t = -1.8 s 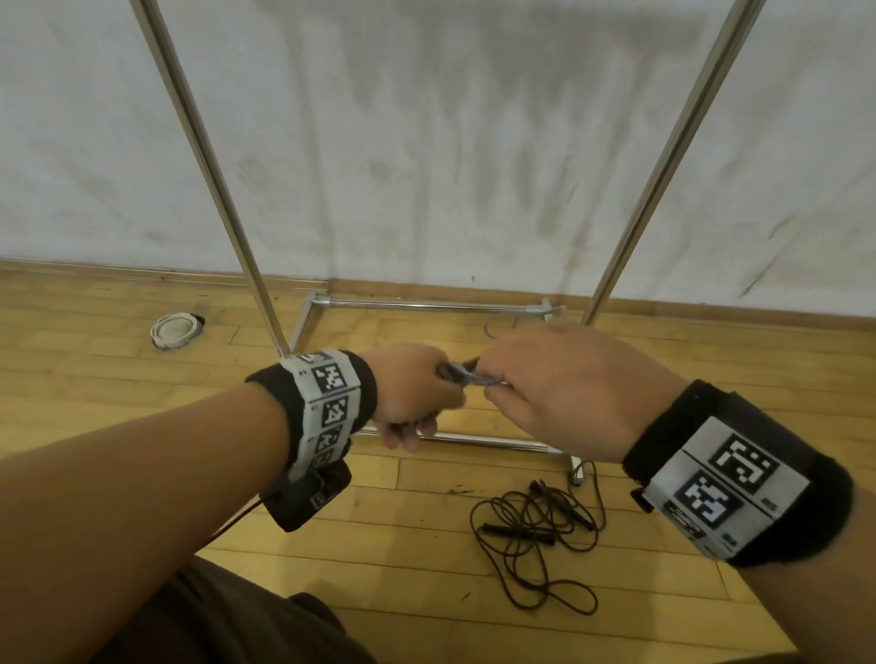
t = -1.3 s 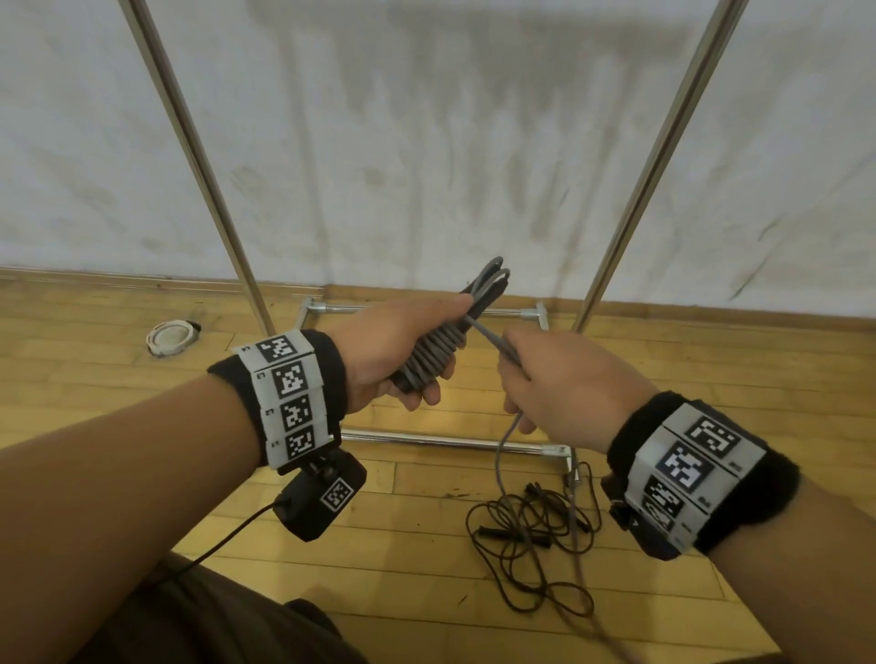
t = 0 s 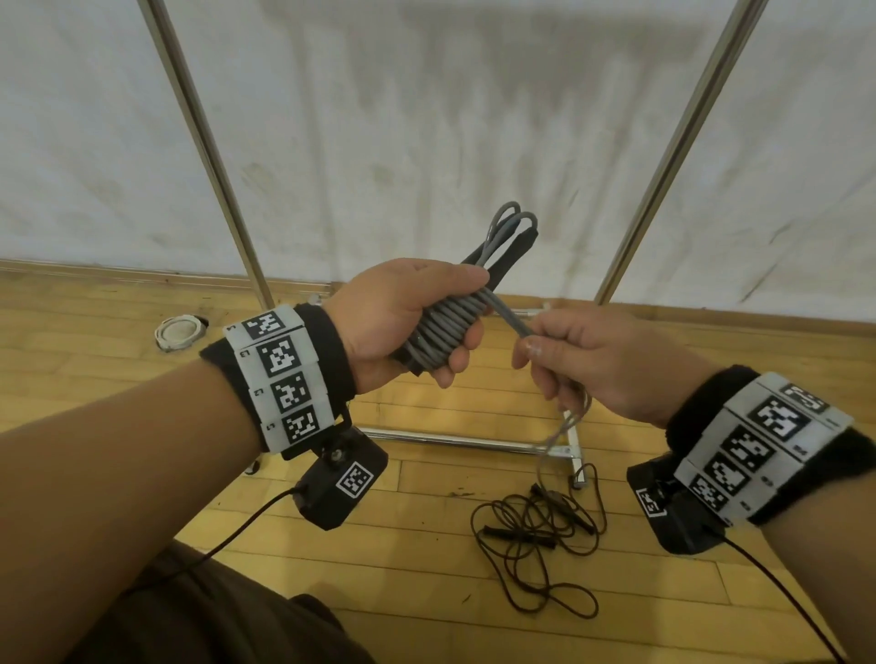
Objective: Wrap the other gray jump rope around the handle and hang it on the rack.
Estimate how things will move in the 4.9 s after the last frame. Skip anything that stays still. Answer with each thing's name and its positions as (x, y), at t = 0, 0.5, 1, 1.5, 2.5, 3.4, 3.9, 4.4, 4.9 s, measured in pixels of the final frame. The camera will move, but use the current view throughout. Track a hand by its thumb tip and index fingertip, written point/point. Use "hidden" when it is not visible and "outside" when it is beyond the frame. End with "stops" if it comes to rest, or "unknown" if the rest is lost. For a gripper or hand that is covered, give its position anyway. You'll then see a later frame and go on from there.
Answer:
gray jump rope: (452, 318) (507, 461) (457, 362) (452, 349) (485, 403) (458, 376) (452, 352) (447, 328) (474, 435)
left hand: (483, 279)/(487, 309) (498, 483)/(501, 464) (491, 337)/(487, 343) (477, 301)/(481, 327) (536, 378)/(530, 403) (492, 340)/(491, 331) (478, 301)/(478, 329) (474, 277)/(477, 311) (541, 422)/(538, 429)
right hand: (528, 342)/(519, 369) (499, 390)/(498, 406) (511, 344)/(511, 365) (515, 335)/(508, 358) (530, 378)/(522, 390) (502, 340)/(505, 359) (518, 343)/(518, 361) (540, 320)/(523, 332) (511, 402)/(499, 399)

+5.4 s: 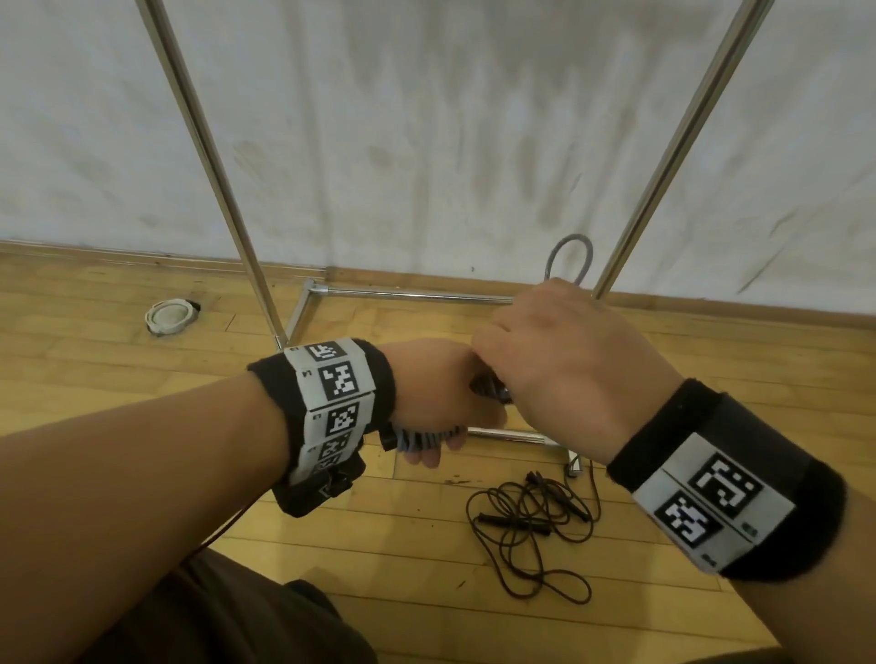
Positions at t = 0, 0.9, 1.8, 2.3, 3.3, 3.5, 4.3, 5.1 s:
gray jump rope: (435, 437) (463, 346) (470, 429) (456, 410) (495, 342) (497, 349) (503, 354) (491, 347)
left hand: (496, 406)/(477, 415) (512, 294)/(508, 329) (522, 395)/(519, 396) (507, 351)/(499, 364) (513, 356)/(501, 358) (511, 363)/(496, 362) stops
right hand: (523, 384)/(514, 390) (540, 344)/(536, 366) (542, 351)/(499, 343) (539, 354)/(542, 360) (527, 333)/(530, 331) (527, 330)/(528, 334) (525, 333)/(519, 332) (510, 321)/(512, 322)

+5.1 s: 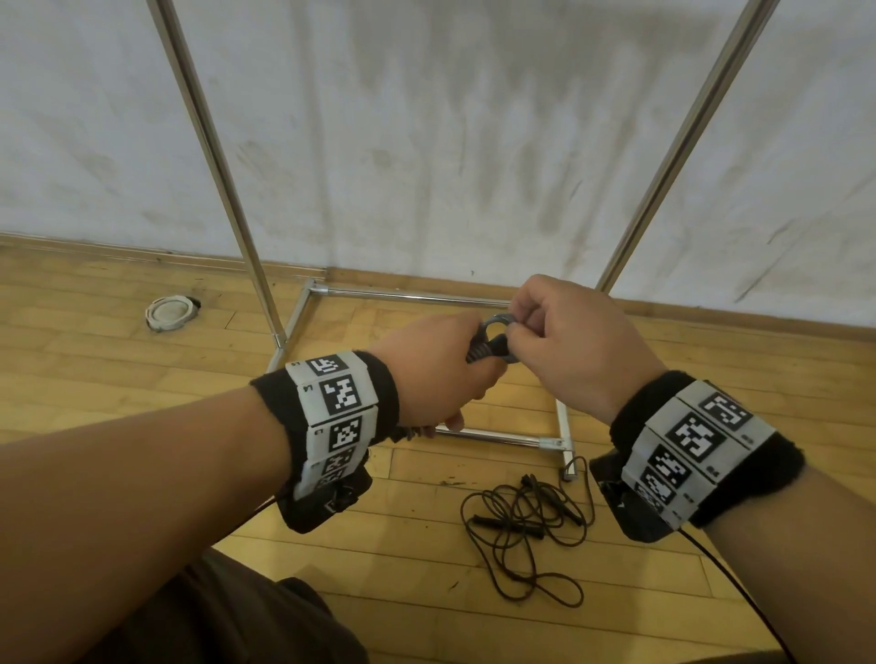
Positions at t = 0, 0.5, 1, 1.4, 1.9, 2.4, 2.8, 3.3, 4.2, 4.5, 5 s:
gray jump rope: (487, 348) (459, 371) (458, 349) (463, 358) (468, 362) (473, 367) (472, 399) (458, 425) (461, 408) (475, 395) (539, 402)
left hand: (504, 359)/(491, 364) (505, 320)/(510, 326) (495, 290)/(497, 306) (486, 269)/(516, 326) (509, 274)/(526, 301) (514, 313)/(526, 294) (542, 319)/(527, 328) (545, 365)/(528, 394) (524, 334)/(525, 356) (542, 346)/(534, 338) (552, 337)/(539, 318)
right hand: (507, 323)/(509, 324) (538, 313)/(531, 305) (526, 322)/(526, 298) (530, 334)/(525, 318) (536, 318)/(531, 305) (537, 309)/(534, 311) (544, 309)/(548, 311) (544, 315)/(546, 295) (514, 309)/(516, 323) (526, 296)/(521, 322) (547, 276)/(541, 299)

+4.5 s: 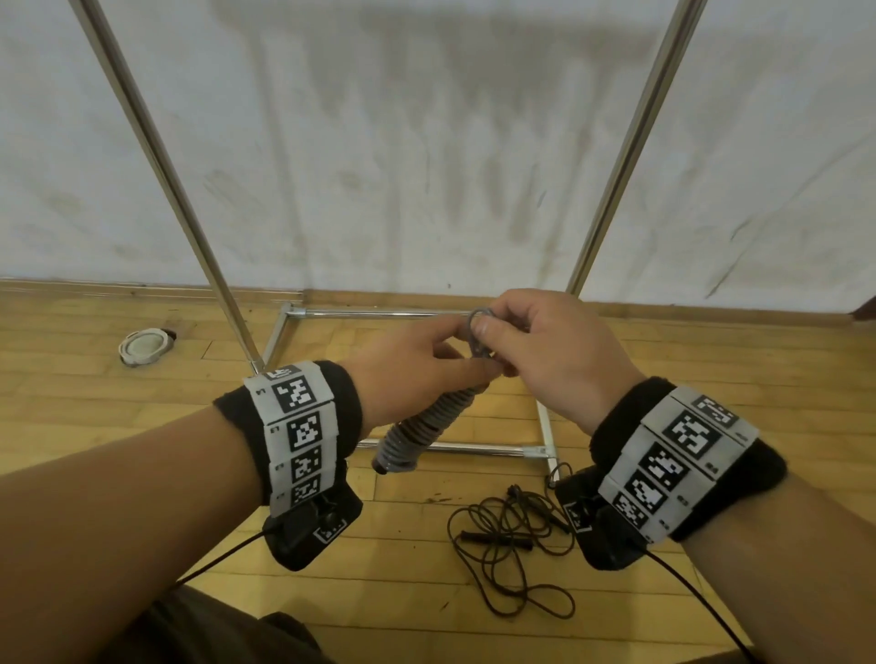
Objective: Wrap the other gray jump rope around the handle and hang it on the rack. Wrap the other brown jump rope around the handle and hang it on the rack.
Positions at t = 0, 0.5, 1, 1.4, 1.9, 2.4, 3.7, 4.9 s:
gray jump rope: (437, 413) (498, 417) (432, 243) outside outside outside outside hidden
left hand: (498, 361)/(491, 353) (503, 352)/(492, 333) (474, 90)/(457, 102) outside outside outside (433, 330)/(428, 335) (477, 533)/(489, 526)
right hand: (478, 312)/(476, 338) (496, 292)/(492, 315) (475, 70)/(457, 101) outside outside outside (443, 223)/(449, 239) (531, 547)/(535, 554)

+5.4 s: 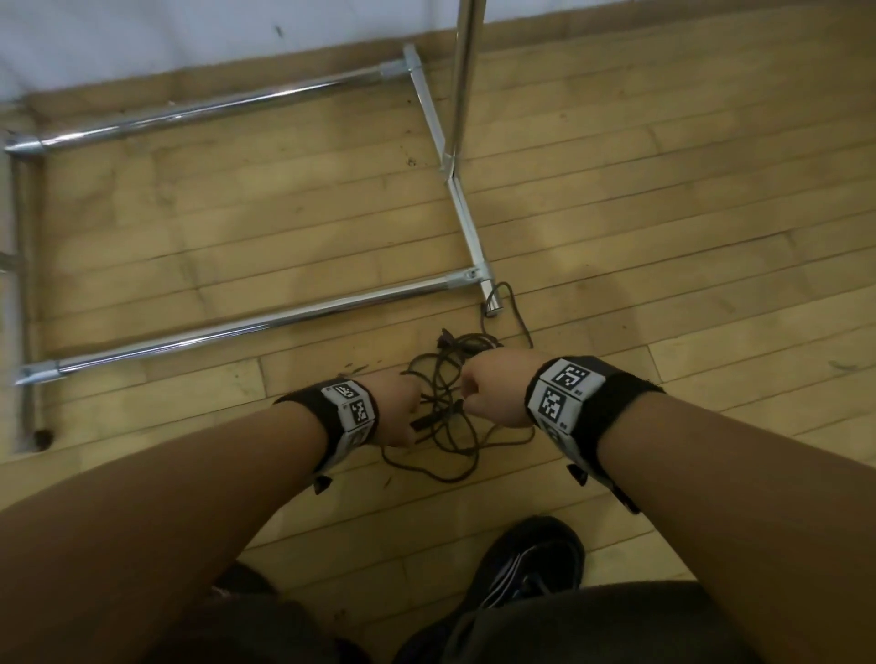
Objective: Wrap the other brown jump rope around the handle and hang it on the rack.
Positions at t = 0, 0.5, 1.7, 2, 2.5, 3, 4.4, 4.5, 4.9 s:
brown jump rope: (446, 408) (367, 450) (253, 524) (194, 519) (135, 591) (319, 599) (370, 455) (345, 441) (197, 401)
left hand: (413, 432)/(410, 408) (327, 400)/(329, 411) outside/(169, 269) outside/(81, 227) unknown
right hand: (463, 395)/(471, 396) (350, 398)/(363, 410) outside outside unknown

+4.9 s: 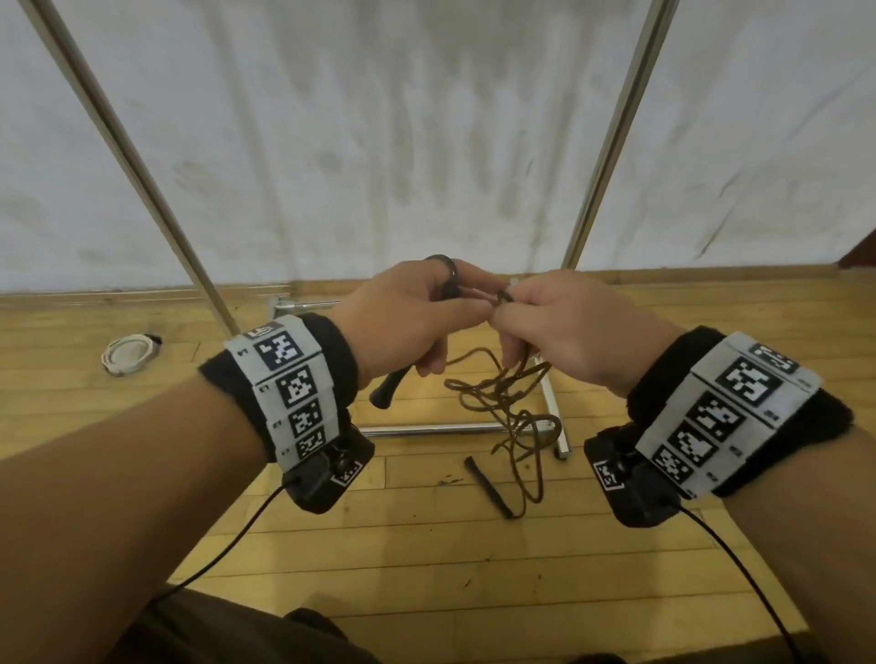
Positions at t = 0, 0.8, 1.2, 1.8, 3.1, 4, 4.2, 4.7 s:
brown jump rope: (500, 397) (499, 415) (514, 426) (493, 423) (462, 379) (453, 397) (467, 394) (469, 392)
left hand: (484, 303)/(499, 292) (397, 191)/(388, 212) (341, 179)/(338, 198) (506, 331)/(522, 311) (408, 315)/(406, 321) (435, 299)/(446, 266) (476, 329)/(479, 231) (475, 309)/(473, 301)
right hand: (492, 313)/(505, 357) (511, 361)/(517, 379) (539, 403)/(543, 423) (484, 369)/(505, 390) (531, 327)/(530, 336) (488, 327)/(488, 332) (488, 321)/(494, 324) (498, 312)/(497, 303)

